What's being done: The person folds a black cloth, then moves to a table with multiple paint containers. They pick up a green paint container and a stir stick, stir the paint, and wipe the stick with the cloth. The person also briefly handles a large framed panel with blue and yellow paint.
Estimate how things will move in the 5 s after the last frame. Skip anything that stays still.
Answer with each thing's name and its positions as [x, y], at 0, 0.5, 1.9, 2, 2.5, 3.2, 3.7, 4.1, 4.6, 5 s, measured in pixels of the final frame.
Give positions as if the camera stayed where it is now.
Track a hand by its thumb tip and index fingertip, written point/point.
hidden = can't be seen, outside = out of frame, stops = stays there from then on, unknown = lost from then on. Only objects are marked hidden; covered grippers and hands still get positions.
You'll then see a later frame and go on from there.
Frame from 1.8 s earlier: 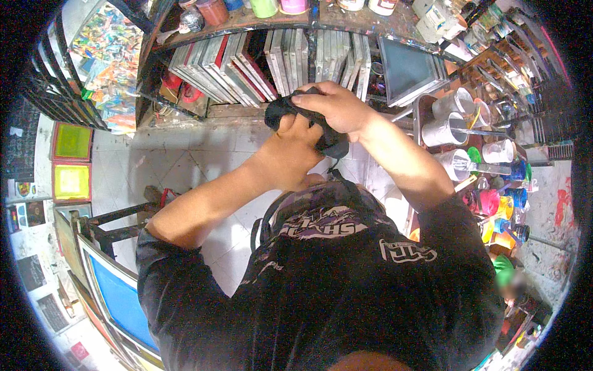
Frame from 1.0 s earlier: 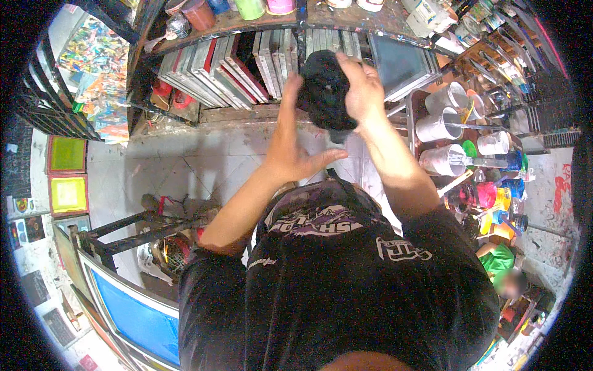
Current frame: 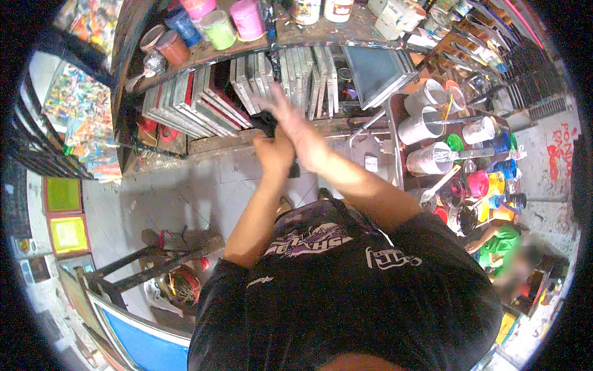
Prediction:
black cloth: [269, 128] [286, 102] [275, 58] stops
left hand: [286, 119]/[284, 118] [280, 80]/[286, 88] [283, 189]/[277, 192] [286, 190]/[281, 194] [317, 222]/[309, 224] [313, 246]/[304, 244] [347, 258]/[342, 261] [359, 274]/[355, 269] [408, 253]/[390, 240] [412, 247]/[395, 234]
right hand: [293, 107]/[272, 82] [342, 138]/[337, 138] [456, 255]/[454, 251] [462, 256]/[459, 253] [469, 266]/[466, 264] [476, 235]/[475, 233] [491, 207]/[492, 203] [495, 205]/[493, 202] [497, 209]/[493, 207] [502, 209]/[499, 207]

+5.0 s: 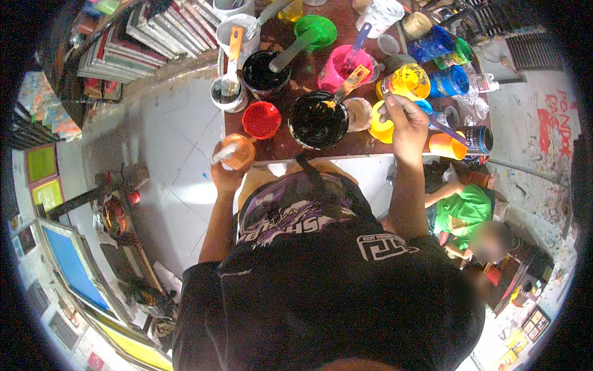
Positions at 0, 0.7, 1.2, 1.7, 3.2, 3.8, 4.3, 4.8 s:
left hand: [252, 163]/[224, 143] [225, 192]/[193, 194] outside outside outside [185, 365]/[191, 363] [197, 315]/[206, 304] [182, 244]/[188, 246]
right hand: [387, 100]/[382, 97] [317, 77]/[311, 78] unknown

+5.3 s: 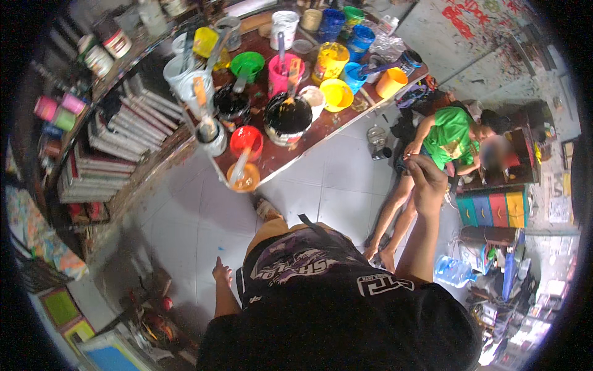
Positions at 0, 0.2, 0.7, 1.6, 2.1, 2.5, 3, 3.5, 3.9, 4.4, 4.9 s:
blue paint spatula with dark blue handle: [378, 69] [378, 69] [378, 69] [378, 65] [380, 54] [368, 62] [364, 63] [366, 66] [369, 67] [358, 72] [358, 72]
left hand: [217, 256]/[221, 261] [214, 241]/[217, 246] [228, 245]/[230, 253] [279, 242]/[277, 252] [292, 233]/[291, 245] [301, 232]/[307, 239] [286, 237]/[289, 244] [278, 237]/[285, 245] [275, 243]/[274, 251] [268, 249]/[268, 256] [288, 264]/[276, 257]
right hand: [412, 163]/[410, 158] [408, 132]/[405, 129] [410, 89]/[407, 89] [383, 68]/[383, 58] [389, 52]/[386, 48] [375, 57]/[372, 56] [372, 57]/[369, 56] [375, 61]/[372, 59] [375, 70]/[373, 63] [375, 47]/[394, 38] [376, 29]/[378, 24]

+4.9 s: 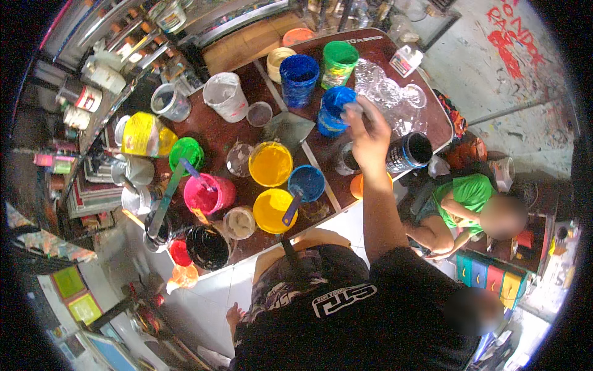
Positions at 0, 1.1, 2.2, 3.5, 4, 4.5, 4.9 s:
framed screen with blue paint: [109, 352] [109, 352] [109, 352] [128, 366] [129, 366] [123, 364] [123, 364]
left hand: [246, 311]/[238, 303] [252, 304]/[258, 306] [276, 335]/[290, 333] outside outside stops
right hand: [349, 113]/[359, 97] [342, 155]/[341, 158] [155, 327]/[145, 317] [110, 330]/[107, 321] [110, 330]/[111, 323] [111, 334]/[113, 330] [112, 333]/[114, 329]

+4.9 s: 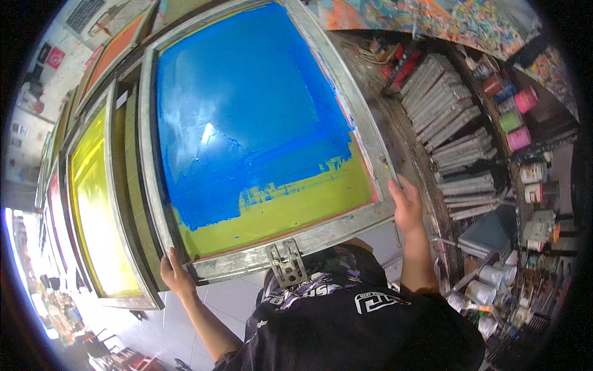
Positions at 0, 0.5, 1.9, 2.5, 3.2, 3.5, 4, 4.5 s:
framed screen with blue paint: [259, 130] [245, 127] [233, 132] [236, 136] [230, 128] [245, 127] [258, 115] [258, 115]
left hand: [170, 250]/[178, 257] [163, 253]/[169, 257] [139, 270]/[152, 258] [190, 253]/[184, 252] [199, 259]/[189, 257] [198, 251]/[188, 246] [204, 271]/[172, 262] [376, 339]/[386, 329]
right hand: [392, 182]/[385, 178] [400, 181]/[400, 161] [432, 214]/[420, 164] [413, 210]/[406, 172] [410, 209]/[410, 166] [424, 229]/[434, 219] [402, 352]/[394, 351] outside

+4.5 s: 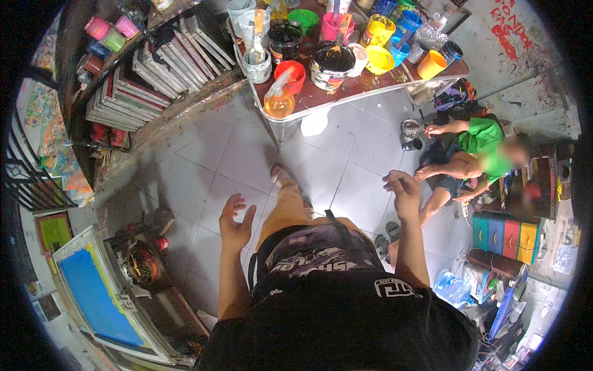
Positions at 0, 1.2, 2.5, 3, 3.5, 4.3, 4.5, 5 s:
long green paint stir stick: hidden [303, 12] [303, 12] [303, 11] [298, 15] outside outside outside
left hand: [252, 209]/[239, 196] [260, 143]/[242, 130] [333, 105]/[325, 101] [320, 127]/[309, 129] [281, 158]/[273, 163] [275, 169]/[268, 174] stops
right hand: [391, 175]/[387, 173] [394, 26]/[392, 26] [345, 2]/outside [301, 34]/[290, 23] [293, 36]/[285, 29] outside outside outside

